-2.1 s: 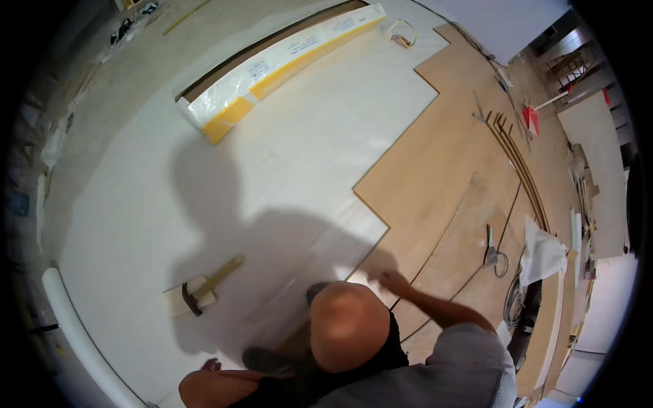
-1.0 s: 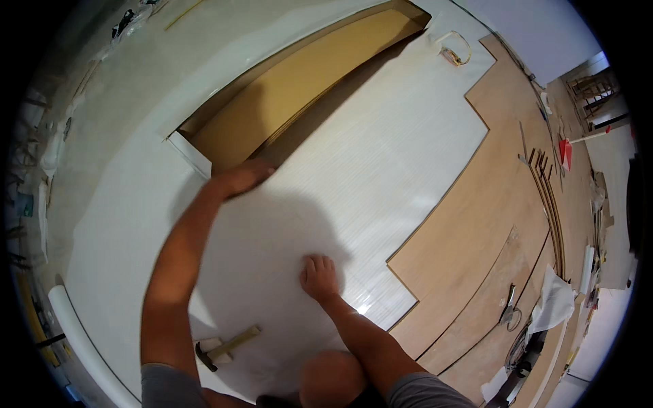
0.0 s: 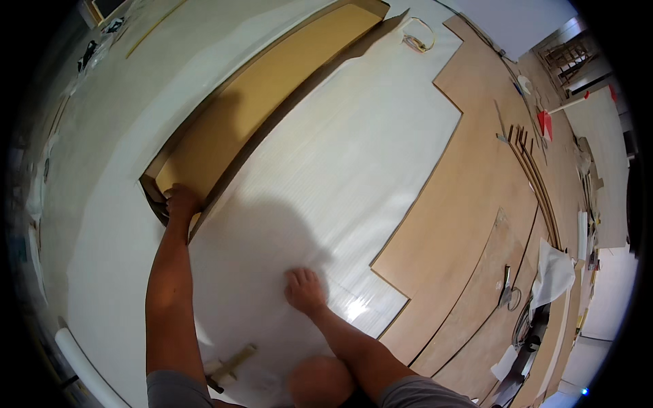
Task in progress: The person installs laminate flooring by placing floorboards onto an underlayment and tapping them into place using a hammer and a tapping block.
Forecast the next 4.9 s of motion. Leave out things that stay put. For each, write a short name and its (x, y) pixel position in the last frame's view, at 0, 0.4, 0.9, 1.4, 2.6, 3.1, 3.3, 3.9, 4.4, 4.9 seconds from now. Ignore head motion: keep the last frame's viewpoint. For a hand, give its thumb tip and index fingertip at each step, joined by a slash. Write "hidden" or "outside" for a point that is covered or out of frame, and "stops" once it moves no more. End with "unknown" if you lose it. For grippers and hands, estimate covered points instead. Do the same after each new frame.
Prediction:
light wood laminate floorboard: (250, 92) (254, 87) (250, 64) (244, 250) (257, 362) (219, 390) (233, 406) outside outside outside
left hand: (198, 199)/(179, 192) (194, 197)/(187, 193) (161, 165)/(161, 166) (200, 357)/(195, 355) outside outside outside/(200, 403) (223, 400)/(221, 400) (227, 395)/(220, 389) outside
right hand: (290, 284)/(288, 274) (288, 284)/(287, 272) (284, 283)/(283, 269) (289, 274)/(286, 262) (169, 326)/(177, 257) (227, 370)/(242, 367) (251, 378)/(264, 372) (249, 383)/(260, 370) (252, 381)/(265, 369) (253, 391)/(260, 374)

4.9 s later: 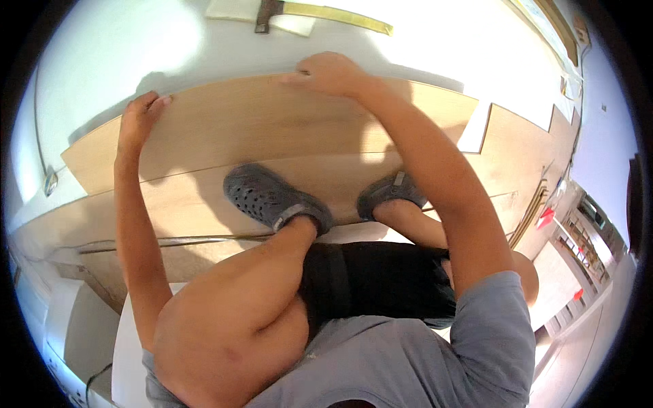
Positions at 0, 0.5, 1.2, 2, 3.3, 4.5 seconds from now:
light wood laminate floorboard: (270, 122) (291, 121) (276, 122) (268, 122) (379, 110) (293, 145)
left hand: (167, 98)/(157, 109) (131, 108)/(127, 118) (119, 107)/(114, 115) (107, 119)/(104, 120) (225, 72)/(205, 83) (254, 86)/(234, 95)
right hand: (283, 82)/(306, 76) (355, 85)/(372, 91) (328, 71)/(346, 77) (313, 76)/(330, 80) (438, 69)/(437, 85) (453, 86)/(451, 98)

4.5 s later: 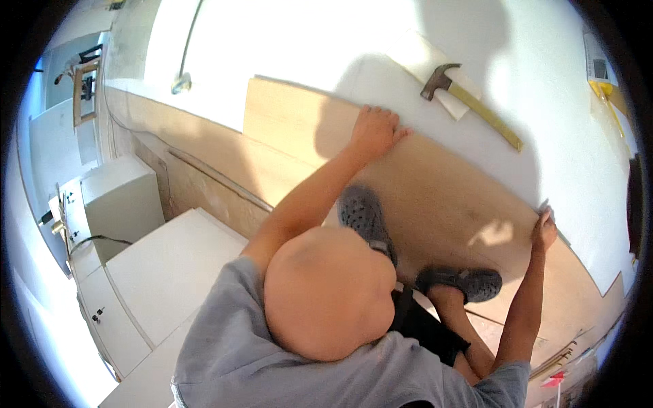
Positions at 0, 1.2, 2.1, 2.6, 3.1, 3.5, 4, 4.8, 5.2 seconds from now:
light wood laminate floorboard: (423, 189) (402, 171) (444, 189) stops
claw hammer with yellow handle: (467, 100) (467, 100) (514, 168) (486, 174) (496, 165) (497, 142) (441, 20) (421, 45) (560, 135)
white tapping block: (434, 73) (434, 73) (390, 84) (371, 110) (370, 89) (364, 75) (366, 72) (372, 80) (478, 133)
left hand: (413, 128)/(394, 125) (336, 84)/(330, 89) (376, 117)/(370, 76) (373, 142)/(364, 108) (347, 90)/(366, 69) (335, 84)/(356, 51) (337, 81)/(342, 40) (344, 87)/(348, 47) (449, 134)/(466, 95)
right hand: (550, 208)/(544, 219) (504, 164)/(508, 166) (504, 186)/(515, 181) (485, 190)/(493, 177) (495, 184)/(504, 173) (498, 164)/(507, 150) (451, 36)/(454, 24) (441, 53)/(436, 44) (574, 141)/(571, 137)

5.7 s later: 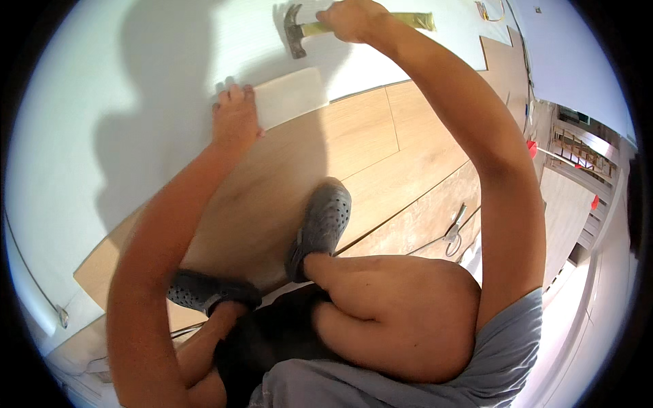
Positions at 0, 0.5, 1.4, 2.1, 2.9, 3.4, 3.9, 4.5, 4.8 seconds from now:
claw hammer with yellow handle: (318, 28) (285, 34) (344, 95) (469, 122) (167, 21) (48, 179) (54, 308) (66, 295) (69, 295)
white tapping block: (281, 99) (298, 94) (188, 116) (111, 266) (80, 284) (84, 295) (85, 288) stops
left hand: (257, 130)/(244, 86) (276, 122)/(265, 80) (154, 162)/(170, 101) (129, 286)/(104, 274) (96, 291)/(75, 288) (91, 277)/(84, 291) (88, 276)/(85, 284) stops
right hand: (336, 23)/(331, 23) (330, 18)/(324, 17) (343, 112)/(348, 101) (462, 140)/(471, 138) (197, 14)/outside (49, 178)/(41, 169) (56, 304)/(51, 295) (57, 294)/(57, 290) (60, 294)/(59, 290)

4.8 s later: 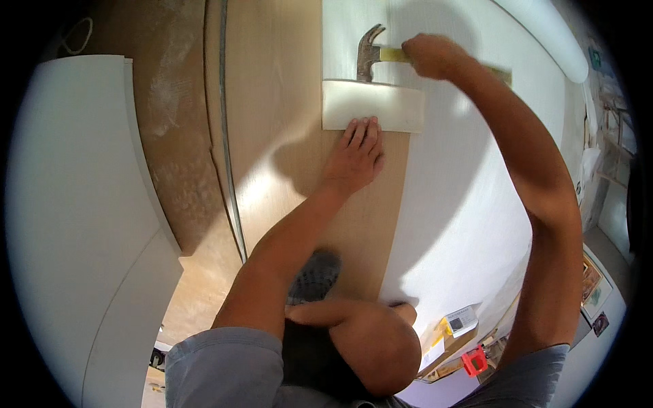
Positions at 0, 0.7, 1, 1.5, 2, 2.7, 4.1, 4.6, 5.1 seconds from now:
claw hammer with yellow handle: (393, 55) (392, 52) (405, 68) (435, 316) (365, 396) (329, 365) (327, 362) (320, 361) (316, 390)
white tapping block: (372, 107) (375, 106) (372, 106) (365, 114) (379, 105) (435, 322) (394, 338) stops
left hand: (383, 156)/(378, 128) (384, 155)/(380, 130) (373, 152)/(371, 129) (341, 114)/(342, 96) (372, 88)/(391, 54) (427, 304)/(455, 298) (390, 321)/(399, 327) stops
right hand: (417, 54)/(416, 50) (418, 57)/(413, 53) (412, 77)/(410, 73) (414, 288)/(414, 284) (354, 388)/(352, 392) (323, 355)/(314, 355) (323, 349)/(314, 358) (312, 357)/(310, 359) (315, 391)/(314, 393)

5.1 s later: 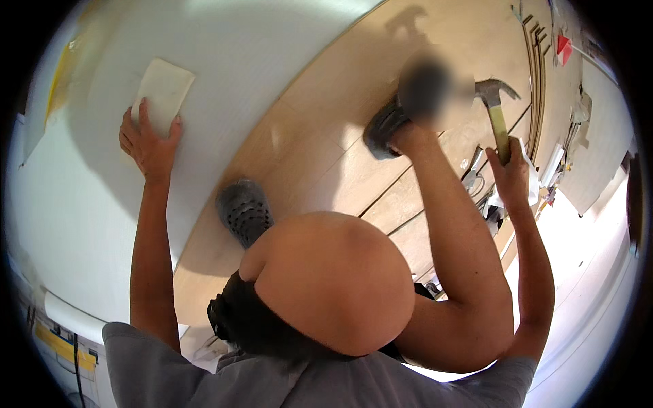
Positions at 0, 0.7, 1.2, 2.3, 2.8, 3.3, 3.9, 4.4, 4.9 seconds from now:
claw hammer with yellow handle: (498, 122) (466, 26) outside (465, 42) (457, 35) stops
white tapping block: (160, 99) (160, 89) (146, 109) (248, 223) (254, 230) stops
left hand: (175, 117)/(146, 97) (176, 127)/(149, 105) (171, 132)/(145, 94) (252, 211)/(216, 214) (81, 56)/(82, 69) (84, 40)/(75, 50) (61, 90)/(65, 100) unknown
right hand: (489, 147)/(501, 141) (468, 45)/(472, 35) outside (428, 26)/(426, 16) unknown

